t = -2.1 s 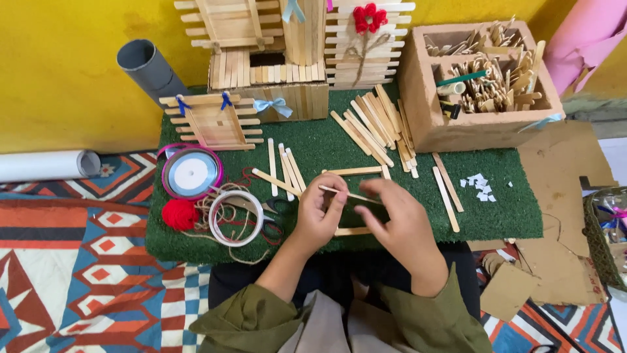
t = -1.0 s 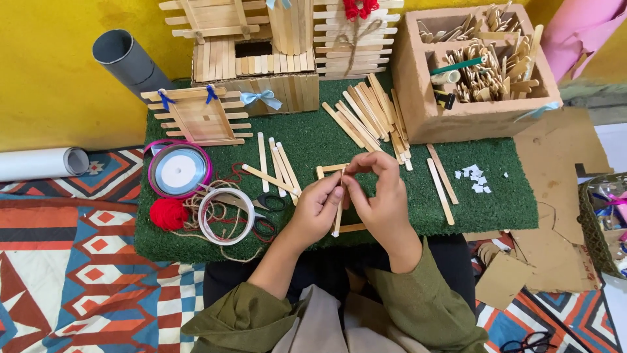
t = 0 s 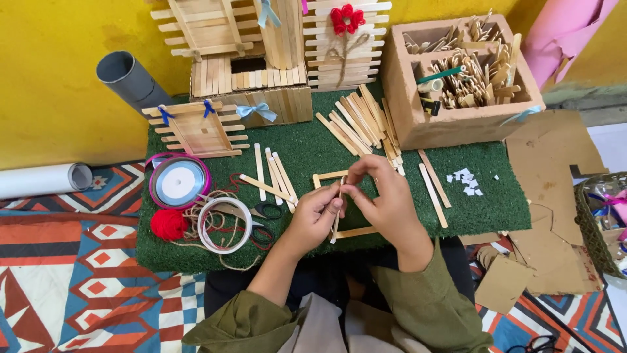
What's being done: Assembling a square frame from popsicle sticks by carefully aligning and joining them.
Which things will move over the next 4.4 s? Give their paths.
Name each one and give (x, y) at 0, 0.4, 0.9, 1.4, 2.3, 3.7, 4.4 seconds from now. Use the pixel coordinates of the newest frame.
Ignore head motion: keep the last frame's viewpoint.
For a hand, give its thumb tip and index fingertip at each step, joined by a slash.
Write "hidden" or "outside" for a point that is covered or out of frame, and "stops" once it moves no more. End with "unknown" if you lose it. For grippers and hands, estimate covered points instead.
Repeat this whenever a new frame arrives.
left hand: (340, 200)/(350, 183) (340, 201)/(347, 178) (344, 202)/(349, 181) (344, 204)/(351, 185) (343, 202)/(352, 189) (342, 202)/(351, 191) (350, 211)/(359, 199)
right hand: (341, 185)/(354, 170) (342, 185)/(360, 175) (347, 179)/(346, 181) (349, 175)/(348, 181) (344, 184)/(345, 188) (350, 183)/(348, 183) (352, 187)/(353, 191)

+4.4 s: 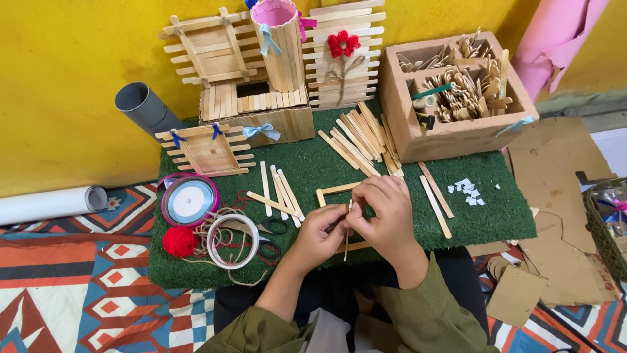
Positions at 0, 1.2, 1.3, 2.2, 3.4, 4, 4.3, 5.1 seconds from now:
popsicle stick with taped ends: (348, 229) (334, 207) (334, 207) (332, 206) (325, 204) (326, 203) (327, 206) (319, 202)
left hand: (352, 223)/(360, 212) (322, 204)/(326, 193) (321, 203)/(325, 194) (319, 199)/(322, 196) (345, 213)/(342, 212) (345, 214)/(344, 211) (347, 218)/(345, 211) (337, 208)/(339, 201)
right hand: (352, 201)/(353, 204) (475, 193)/(483, 193) (481, 194)/(483, 184) (402, 217)/(399, 207) (357, 220)/(355, 221) (359, 219)/(354, 224) (363, 216)/(357, 221) (475, 187)/(471, 183)

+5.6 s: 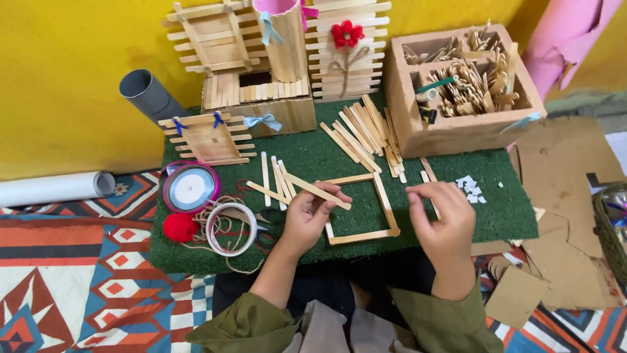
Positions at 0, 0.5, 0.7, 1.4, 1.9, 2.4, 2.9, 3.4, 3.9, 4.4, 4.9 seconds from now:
popsicle stick with taped ends: (317, 191) (357, 220) (351, 206) (347, 180) (346, 181) (347, 185) stops
left hand: (335, 200)/(338, 189) (334, 211)/(350, 204) (333, 199)/(349, 190) (326, 199)/(321, 179) (326, 195)/(322, 178) (321, 187)/(322, 182) (322, 187)/(322, 182) (322, 188)/(322, 183) (319, 186)/(321, 179) (318, 186)/(322, 184) (319, 187)/(321, 184)
right hand: (412, 193)/(406, 192) (384, 225)/(380, 215) (380, 213)/(377, 206) (376, 177)/(372, 177) (374, 182)/(369, 181) (373, 185)/(368, 182) (375, 185)/(373, 183) (382, 184)/(375, 182) stops

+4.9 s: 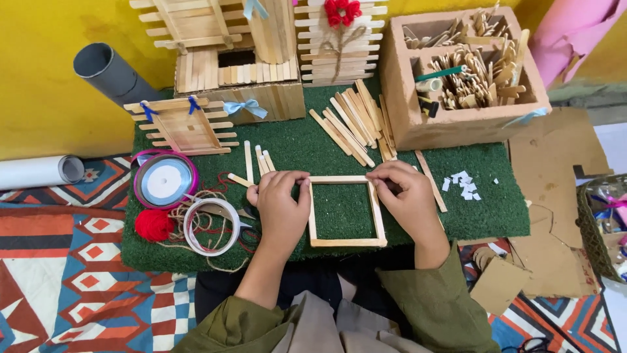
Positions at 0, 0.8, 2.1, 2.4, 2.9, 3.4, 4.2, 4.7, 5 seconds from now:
square popsicle stick frame: (345, 211) (346, 213) (339, 219) (338, 216) (336, 219) (345, 222) (329, 205) (336, 206) (338, 205)
popsicle stick with taped ends: (339, 179) (338, 181) (338, 198) (336, 202) hidden hidden hidden hidden hidden
left hand: (307, 181)/(309, 177) (308, 182)/(311, 178) (305, 206)/(311, 192) (299, 219)/(310, 197) (296, 231)/(307, 206) (302, 239)/(311, 189) (319, 237)/(300, 212) (319, 237)/(304, 208) (312, 229)/(309, 219)
right hand: (375, 181)/(368, 178) (383, 186)/(362, 178) (373, 207)/(380, 185) (373, 213)/(369, 202) (371, 239)/(367, 218) (387, 213)/(378, 199) (361, 195)/(361, 184) (375, 193)/(370, 179) (372, 195)/(368, 190)

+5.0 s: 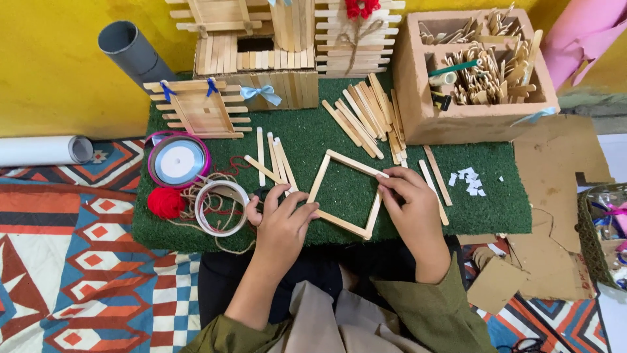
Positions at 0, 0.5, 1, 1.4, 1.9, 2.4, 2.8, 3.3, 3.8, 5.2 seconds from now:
square popsicle stick frame: (348, 194) (347, 194) (352, 180) stops
popsicle stick with taped ends: (267, 173) (267, 173) (272, 178) (277, 165) (340, 198) (350, 199) (350, 202) (354, 205) (356, 210) (361, 211)
left hand: (323, 215)/(320, 205) (357, 252)/(354, 218) (261, 171)/(271, 161) (278, 165)/(279, 167) (339, 213)/(340, 203) (344, 210)/(346, 204) (344, 210)/(346, 206) (348, 216)/(351, 207) (349, 220)/(351, 214) (354, 219)/(353, 214)
right hand: (382, 186)/(378, 181) (382, 186)/(382, 177) (386, 172)/(389, 160) (402, 171)/(403, 157) (358, 193)/(362, 180) (361, 195)/(365, 189) (364, 194)/(363, 189) (367, 195)/(364, 191) (374, 197)/(367, 192) (370, 203)/(370, 195)

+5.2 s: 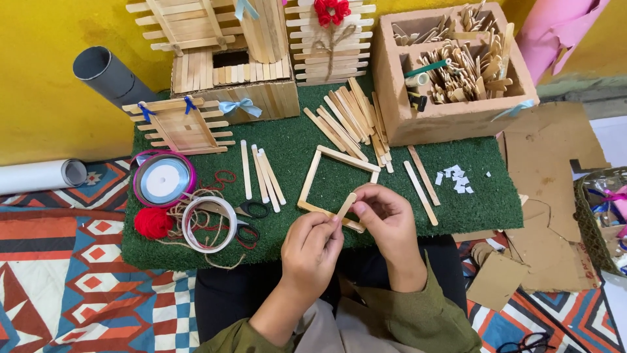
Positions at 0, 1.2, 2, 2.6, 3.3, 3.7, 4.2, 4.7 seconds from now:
popsicle stick with taped ends: (338, 218) (348, 232) (294, 205) (297, 209) (304, 214) (307, 208) (278, 204) (325, 210)
left hand: (338, 225)/(336, 220) (350, 239)/(345, 233) (293, 204)/(290, 195) (319, 209)/(312, 205) (322, 213)/(320, 210) (321, 211)/(321, 204) (293, 210)/(294, 194) (322, 213)/(331, 193)
right hand: (355, 207)/(354, 199) (379, 203)/(377, 201) (462, 182)/(474, 156) (337, 217)/(336, 212) (343, 212)/(340, 211) (360, 205)/(358, 204) (445, 185)/(445, 183) (397, 215)/(403, 177)

